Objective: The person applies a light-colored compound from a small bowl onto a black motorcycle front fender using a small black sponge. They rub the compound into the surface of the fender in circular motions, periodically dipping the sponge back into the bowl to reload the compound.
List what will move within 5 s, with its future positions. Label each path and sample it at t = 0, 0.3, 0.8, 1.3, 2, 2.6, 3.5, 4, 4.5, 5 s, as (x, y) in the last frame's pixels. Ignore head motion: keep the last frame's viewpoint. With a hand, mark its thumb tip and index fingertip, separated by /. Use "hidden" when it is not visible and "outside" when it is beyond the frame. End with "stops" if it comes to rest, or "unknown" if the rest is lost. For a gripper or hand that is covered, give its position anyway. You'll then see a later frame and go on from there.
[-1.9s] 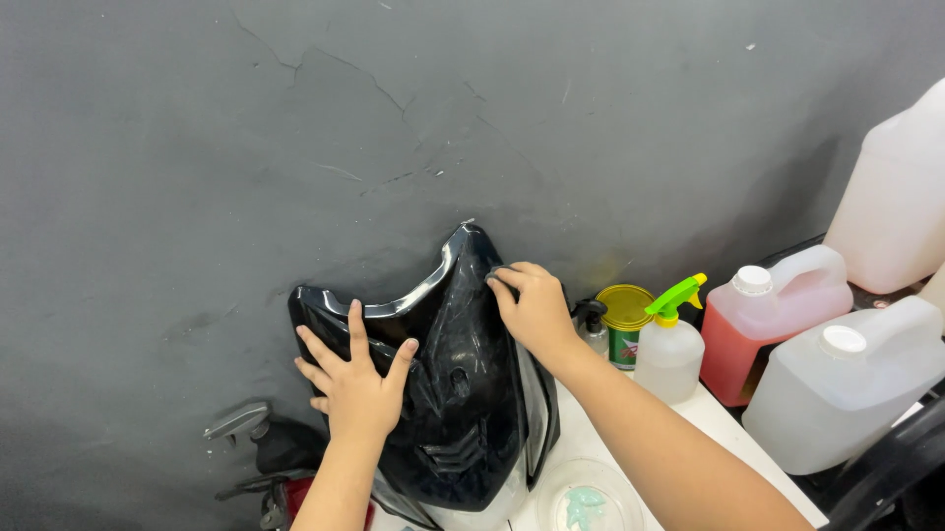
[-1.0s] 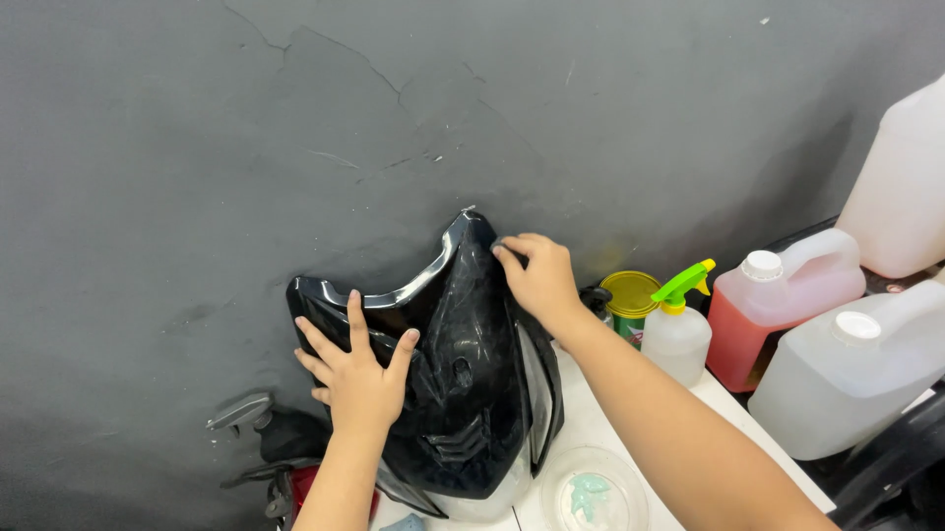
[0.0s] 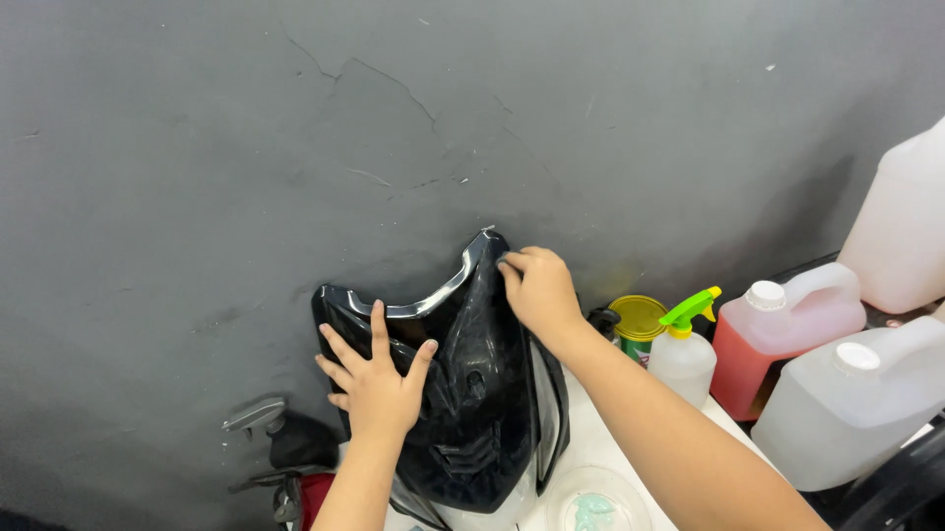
small black sponge: (503, 261) (505, 242) (500, 241) (499, 232) (481, 253) (484, 246) (505, 230) (506, 242) (508, 243) (518, 253)
right hand: (504, 264)/(500, 262) (505, 245)/(507, 238) (499, 247)/(503, 240) (501, 236)/(502, 226) (485, 254)/(486, 251) (493, 248)/(492, 246) (508, 231)/(508, 224) (507, 246)/(511, 239) (508, 244)/(508, 243) (519, 255)/(516, 254)

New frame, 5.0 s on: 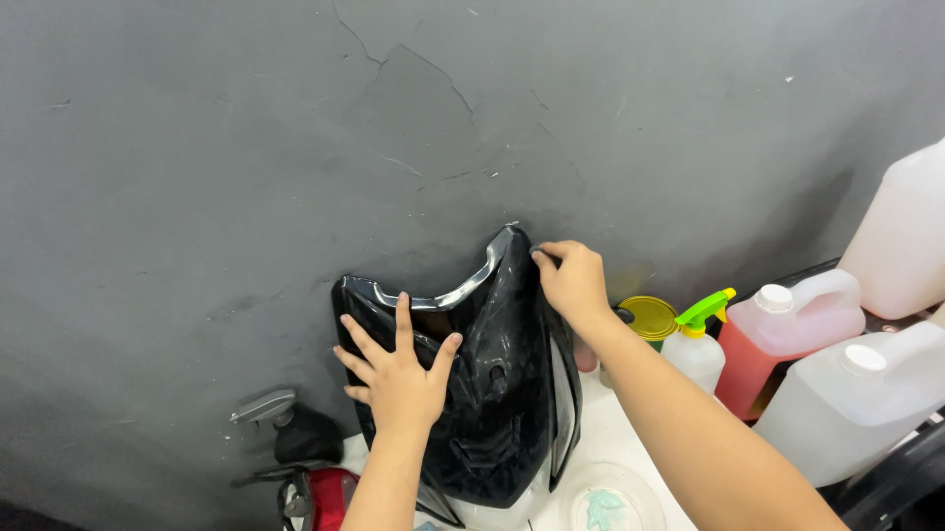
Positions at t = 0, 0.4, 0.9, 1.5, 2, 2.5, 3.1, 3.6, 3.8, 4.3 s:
small black sponge: (536, 251) (549, 270) (540, 275) (551, 302) (547, 289) (541, 279) (543, 280) (546, 292) (550, 277) (547, 270)
right hand: (537, 252)/(533, 251) (549, 271)/(548, 268) (541, 283)/(540, 277) (552, 307)/(550, 302) (550, 293)/(547, 288) (542, 287)/(537, 283) (548, 283)/(546, 276) (548, 295)/(547, 289) (550, 278)/(551, 273) (549, 268)/(549, 264)

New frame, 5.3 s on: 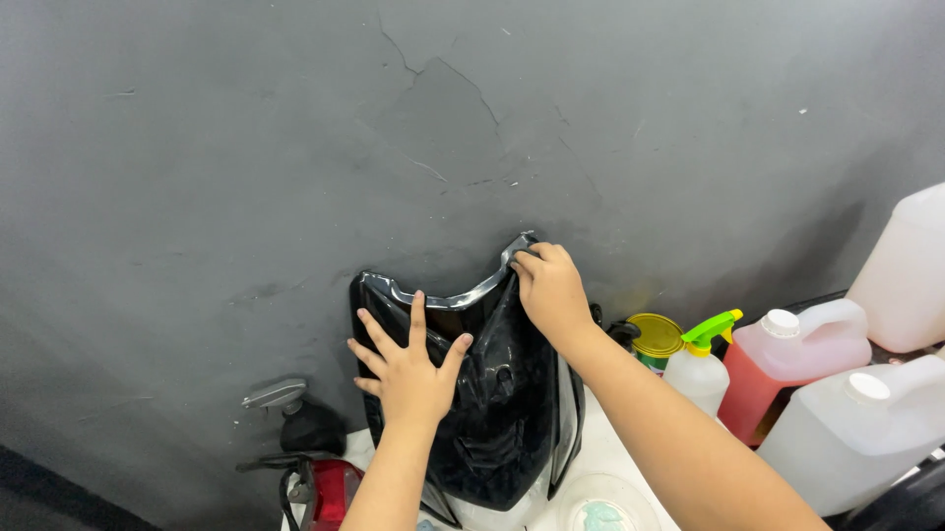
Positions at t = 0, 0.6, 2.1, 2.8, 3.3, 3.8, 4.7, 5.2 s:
small black sponge: (515, 258) (510, 262) (509, 287) (505, 305) (512, 289) (509, 286) (501, 305) (497, 286)
right hand: (517, 261)/(516, 257) (514, 265)/(513, 263) (509, 294)/(508, 289) (508, 319)/(505, 315) (519, 302)/(514, 299) (506, 291)/(506, 286) (497, 310)/(495, 306) (494, 294)/(494, 289)

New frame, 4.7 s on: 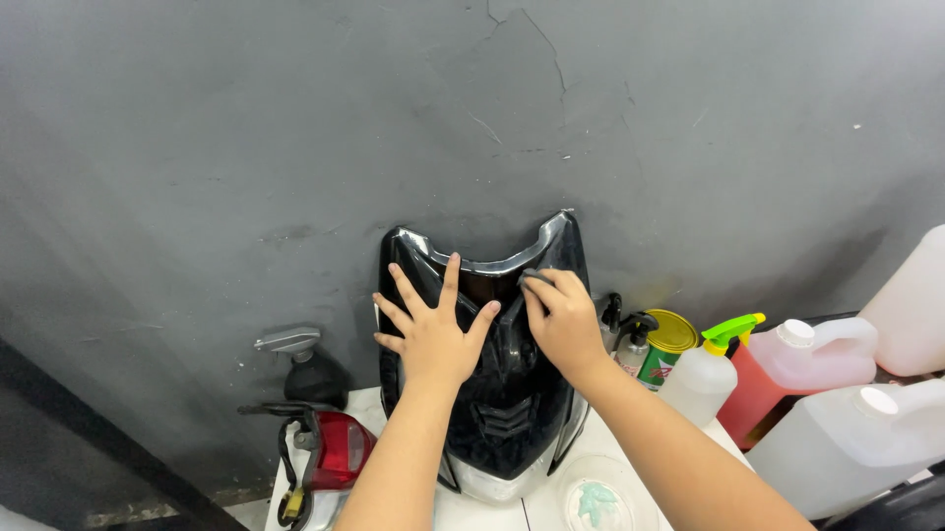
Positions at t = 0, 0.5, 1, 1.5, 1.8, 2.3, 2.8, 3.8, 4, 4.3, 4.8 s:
small black sponge: (532, 277) (528, 259) (557, 314) (574, 387) (583, 402) (620, 455) (621, 476) (611, 517) (610, 517) (614, 514) (616, 490)
left hand: (496, 304)/(452, 259) (498, 302)/(451, 258) (497, 304)/(451, 260) (491, 305)/(437, 261) (489, 355)/(439, 319) (561, 480)/(556, 464) (554, 499)/(543, 490) (567, 511)/(555, 488) stops
right hand: (527, 282)/(525, 278) (524, 266)/(524, 262) (555, 317)/(555, 310) (568, 366)/(565, 361) (576, 382)/(572, 377) (606, 418)/(597, 439) (613, 481)/(605, 476) (614, 527)/(603, 515) (613, 525)/(601, 515) (614, 524)/(603, 513) (610, 498)/(605, 499)

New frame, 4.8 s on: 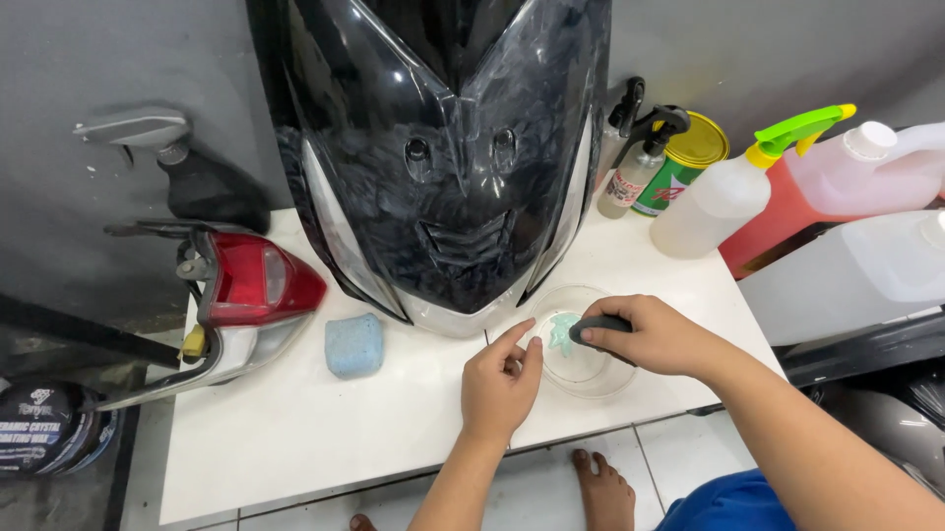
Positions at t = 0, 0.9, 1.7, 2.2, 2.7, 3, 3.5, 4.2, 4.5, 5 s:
small black sponge: (596, 327) (558, 257) (499, 64) (504, 54) (516, 26) (502, 35) (509, 25) (471, 5) (468, 14) (504, 21)
left hand: (533, 345)/(532, 326) (480, 284)/(488, 271) (477, 119)/outside (477, 115)/outside (477, 113)/outside (476, 114)/outside (478, 117)/outside (470, 117)/outside (468, 117)/outside (471, 117)/outside
right hand: (589, 337)/(582, 336) (549, 238)/(538, 246) (490, 58)/(483, 43) (494, 42)/(487, 39) (506, 11)/(505, 7) (494, 22)/(491, 16) (500, 15)/(501, 11) (476, 10)/outside (471, 20)/(466, 5) (492, 15)/(500, 7)

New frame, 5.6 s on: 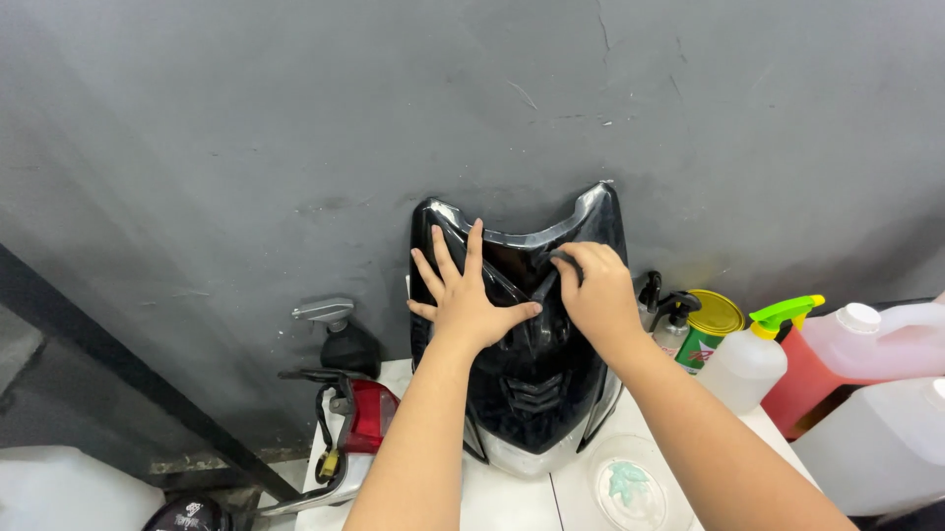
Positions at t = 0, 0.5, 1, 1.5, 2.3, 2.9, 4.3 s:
small black sponge: (564, 261) (563, 258) (576, 236) (575, 238) (585, 235) (601, 217) (537, 292)
right hand: (558, 254)/(559, 252) (556, 253)/(555, 251) (580, 235)/(578, 229) (577, 240)/(576, 239) (582, 233)/(580, 231) (591, 220)/(600, 205) (534, 292)/(531, 288)

